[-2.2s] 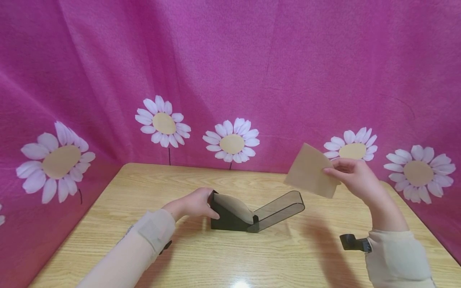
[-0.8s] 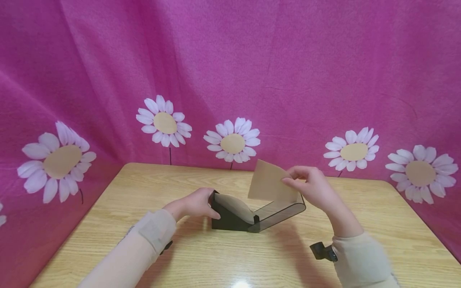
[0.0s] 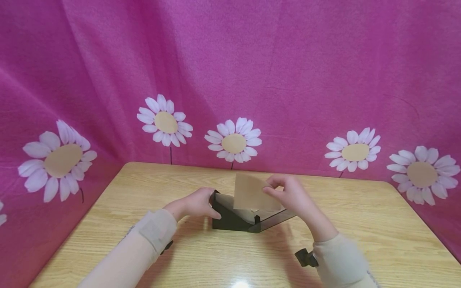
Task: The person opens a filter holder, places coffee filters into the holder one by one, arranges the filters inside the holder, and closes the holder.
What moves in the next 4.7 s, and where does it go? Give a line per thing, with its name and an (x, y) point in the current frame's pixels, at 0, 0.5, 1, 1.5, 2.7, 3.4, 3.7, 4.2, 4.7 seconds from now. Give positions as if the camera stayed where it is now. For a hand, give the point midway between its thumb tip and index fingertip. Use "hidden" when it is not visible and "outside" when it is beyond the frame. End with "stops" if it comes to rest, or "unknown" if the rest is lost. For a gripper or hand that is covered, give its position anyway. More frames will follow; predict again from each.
brown paper coffee filter: (254, 194) (248, 198) (242, 202) (239, 205) (235, 207) (232, 206) (232, 206) hidden hidden
right hand: (265, 188) (258, 192) (254, 196) (249, 201) (244, 207) (243, 211) (244, 207) (263, 206) (278, 203)

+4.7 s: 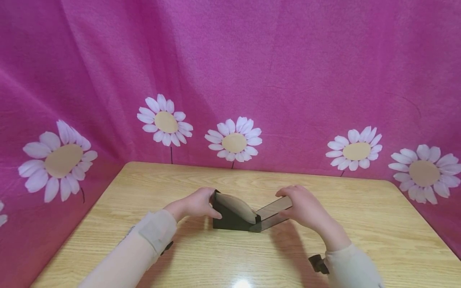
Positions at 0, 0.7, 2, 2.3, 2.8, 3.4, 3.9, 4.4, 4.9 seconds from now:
black filter holder with translucent lid: (242, 214) (243, 214) (244, 212) (244, 212) (243, 211) (244, 209) (249, 207) stops
left hand: (225, 208) (227, 208) (230, 207) (229, 208) (228, 208) (231, 206) (235, 205) stops
right hand: (278, 202) (285, 192) (275, 196) (268, 200) (264, 211) (264, 211) (269, 208) stops

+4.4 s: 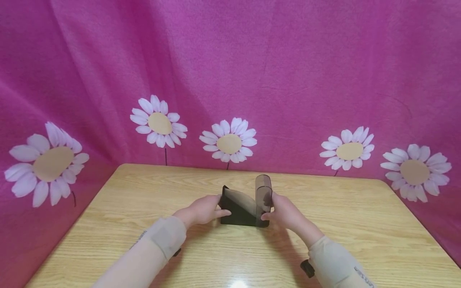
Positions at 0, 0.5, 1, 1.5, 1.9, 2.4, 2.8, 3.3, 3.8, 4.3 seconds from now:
right hand: (266, 209) (263, 209) (261, 207) (259, 208) (258, 209) stops

